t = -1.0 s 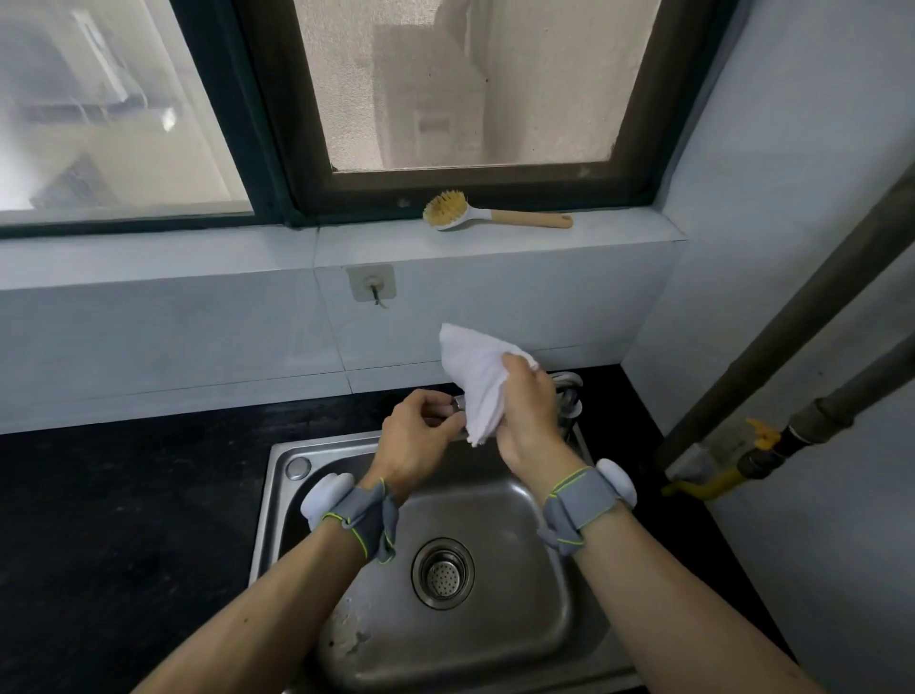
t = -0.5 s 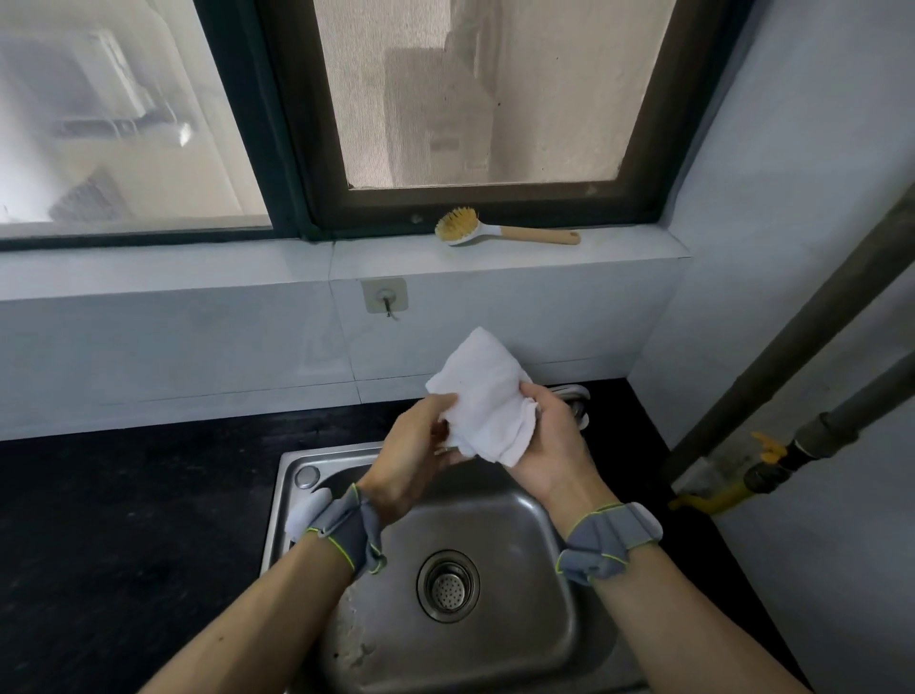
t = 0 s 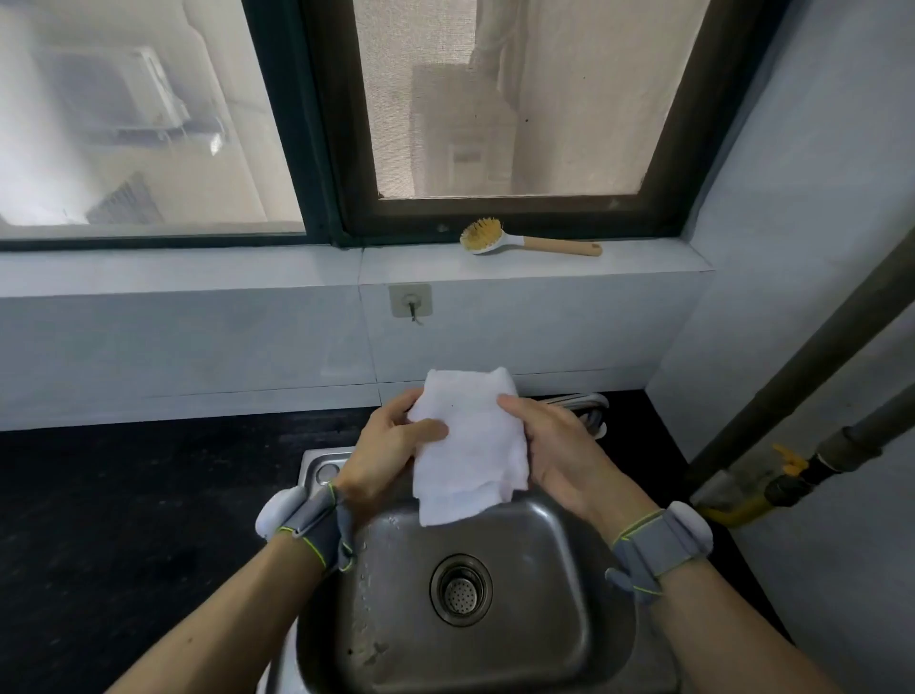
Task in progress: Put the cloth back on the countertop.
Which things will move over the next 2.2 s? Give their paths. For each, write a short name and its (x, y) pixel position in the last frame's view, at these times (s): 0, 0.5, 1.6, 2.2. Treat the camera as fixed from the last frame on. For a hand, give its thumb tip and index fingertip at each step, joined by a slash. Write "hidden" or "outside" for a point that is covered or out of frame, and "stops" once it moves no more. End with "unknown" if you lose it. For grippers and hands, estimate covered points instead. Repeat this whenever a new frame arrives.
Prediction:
white cloth: (467, 444) (429, 439) (230, 545) (235, 557)
left hand: (445, 434)/(452, 401) (409, 429)/(412, 438) (188, 532)/(196, 515) (197, 568)/(195, 545)
right hand: (498, 403)/(482, 410) (459, 420)/(454, 406) (269, 542)/(275, 533) (279, 546)/(279, 531)

